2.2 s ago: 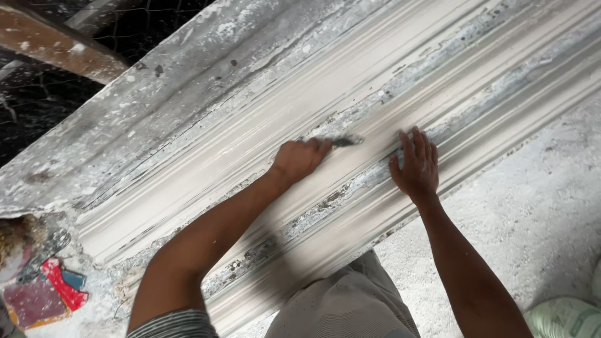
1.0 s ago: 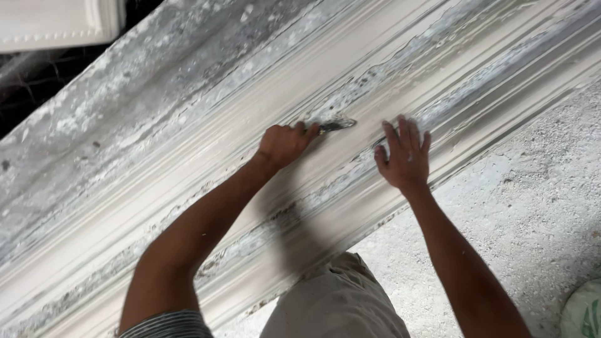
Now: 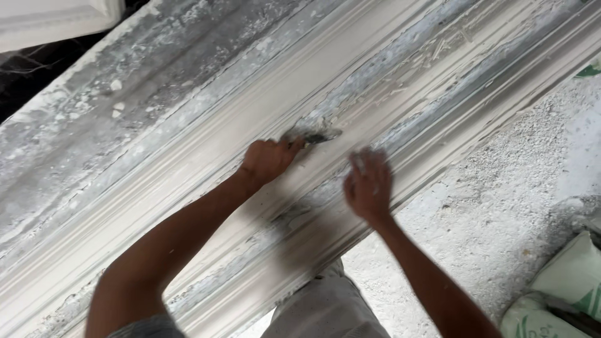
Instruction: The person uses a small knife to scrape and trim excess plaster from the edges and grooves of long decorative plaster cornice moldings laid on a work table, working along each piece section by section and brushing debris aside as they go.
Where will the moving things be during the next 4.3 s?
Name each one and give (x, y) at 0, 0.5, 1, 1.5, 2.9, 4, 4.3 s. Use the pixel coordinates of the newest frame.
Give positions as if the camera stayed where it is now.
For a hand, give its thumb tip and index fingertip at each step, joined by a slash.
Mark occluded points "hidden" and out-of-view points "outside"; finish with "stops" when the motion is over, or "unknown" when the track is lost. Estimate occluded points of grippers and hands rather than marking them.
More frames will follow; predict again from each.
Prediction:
small knife: (311, 139) (353, 106) (369, 91) (411, 60) (486, 3) outside outside
left hand: (286, 156)/(297, 139) (329, 120)/(339, 105) (341, 106)/(356, 87) (385, 75)/(399, 56) (465, 14)/(474, 2) outside outside
right hand: (349, 175)/(353, 154) (408, 150)/(410, 129) (495, 48)/(499, 23) (497, 44)/(501, 21) (499, 54)/(501, 30) (548, 9)/outside (553, 5)/outside

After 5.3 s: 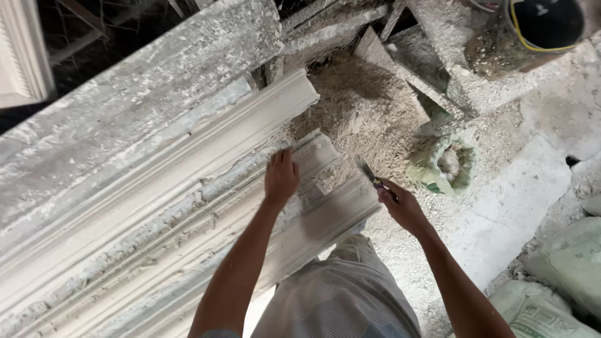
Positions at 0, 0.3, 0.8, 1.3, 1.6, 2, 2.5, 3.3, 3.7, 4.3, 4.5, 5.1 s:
small knife: (375, 180) (356, 165) (368, 163) (350, 160) (345, 152) (343, 152) (346, 141) (352, 148) (346, 172) (345, 180) (380, 141) outside
left hand: (294, 159)/(293, 146) (294, 161)/(290, 150) (291, 165)/(289, 153) (293, 163)/(290, 151) (294, 162)/(291, 150) (293, 162)/(290, 150) (293, 162)/(290, 150) (293, 164)/(290, 152) (293, 163)/(291, 152) (296, 158)/(289, 146) (299, 159)/(290, 143) outside
right hand: (381, 190)/(379, 179) (365, 175)/(359, 165) (365, 169)/(361, 164) (360, 164)/(355, 157) (351, 155)/(347, 149) (348, 154)/(344, 149) (348, 157)/(344, 151) (350, 162)/(343, 174) (353, 176)/(347, 181) (355, 179)/(351, 178) (378, 135)/(375, 144) outside/(201, 327)

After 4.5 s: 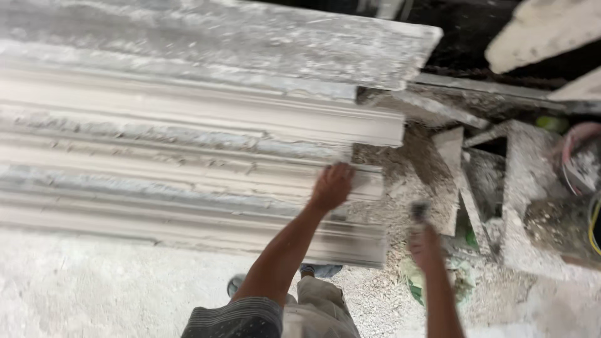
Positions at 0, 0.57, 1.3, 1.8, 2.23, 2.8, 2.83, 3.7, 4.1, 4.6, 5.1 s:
small knife: (419, 222) (148, 242) outside outside outside outside outside outside outside outside outside
left hand: (348, 183)/(353, 165) (142, 260)/(156, 250) outside outside outside outside outside outside outside outside outside
right hand: (422, 216)/(412, 221) (163, 260)/(168, 246) outside outside outside outside outside outside outside outside outside

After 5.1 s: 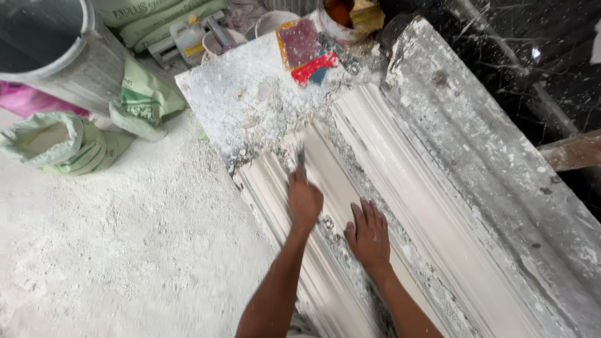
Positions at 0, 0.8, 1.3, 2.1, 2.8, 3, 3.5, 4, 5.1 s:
small knife: (300, 163) (302, 163) (303, 158) (286, 151) (289, 158) (291, 152) (300, 169) (292, 155) (310, 178)
left hand: (308, 187)/(300, 165) (308, 184)/(299, 164) (308, 180)/(298, 161) (290, 162)/(282, 144) (266, 159)/(281, 161) (270, 151)/(282, 155) (280, 163)/(292, 167) (275, 160)/(287, 164) (291, 178)/(301, 181)
right hand: (351, 224)/(355, 205) (352, 224)/(356, 205) (352, 223)/(356, 204) (350, 220)/(354, 201) (356, 229)/(365, 213) (358, 254)/(377, 248) (350, 274)/(370, 272) stops

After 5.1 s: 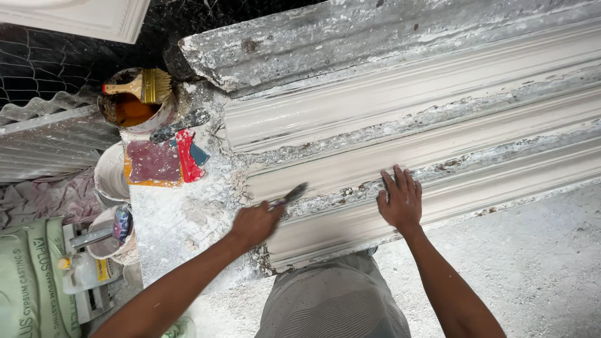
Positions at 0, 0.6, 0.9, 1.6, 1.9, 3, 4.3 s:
small knife: (285, 200) (295, 197) (320, 191) (319, 192) (333, 187) (364, 178) (406, 170)
left hand: (279, 218)/(285, 209) (292, 214)/(296, 206) (307, 206)/(313, 200) (313, 207)/(318, 201) (323, 203)/(328, 198) (357, 195)/(361, 184) (403, 184)/(403, 177)
right hand: (382, 192)/(384, 172) (382, 193)/(384, 172) (382, 192)/(384, 172) (383, 193)/(385, 173) (386, 194)/(397, 171) (473, 163)/(479, 146) (480, 162)/(484, 145)

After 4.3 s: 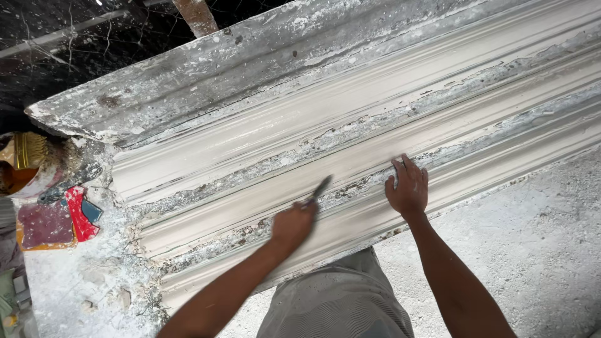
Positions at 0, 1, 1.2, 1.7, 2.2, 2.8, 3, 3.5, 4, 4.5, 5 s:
small knife: (314, 196) (322, 191) (384, 164) (387, 161) (379, 168) (437, 146) (443, 144) (470, 132) (474, 128) (505, 116) (468, 132)
left hand: (310, 212)/(313, 203) (321, 215)/(324, 200) (379, 181)/(378, 176) (380, 178)/(387, 165) (376, 184)/(377, 173) (436, 160)/(435, 156) (441, 161)/(441, 155) (467, 146)/(467, 140) (469, 143)/(470, 136) (506, 129)/(504, 121) (465, 147)/(468, 136)
right hand: (391, 177)/(394, 160) (390, 177)/(400, 159) (398, 177)/(412, 158) (471, 135)/(482, 116) (472, 136)/(483, 118) (481, 133)/(490, 117) (483, 133)/(493, 115) (500, 135)/(516, 112) (558, 110)/(564, 93) (566, 105)/(572, 89) (569, 104)/(579, 89)

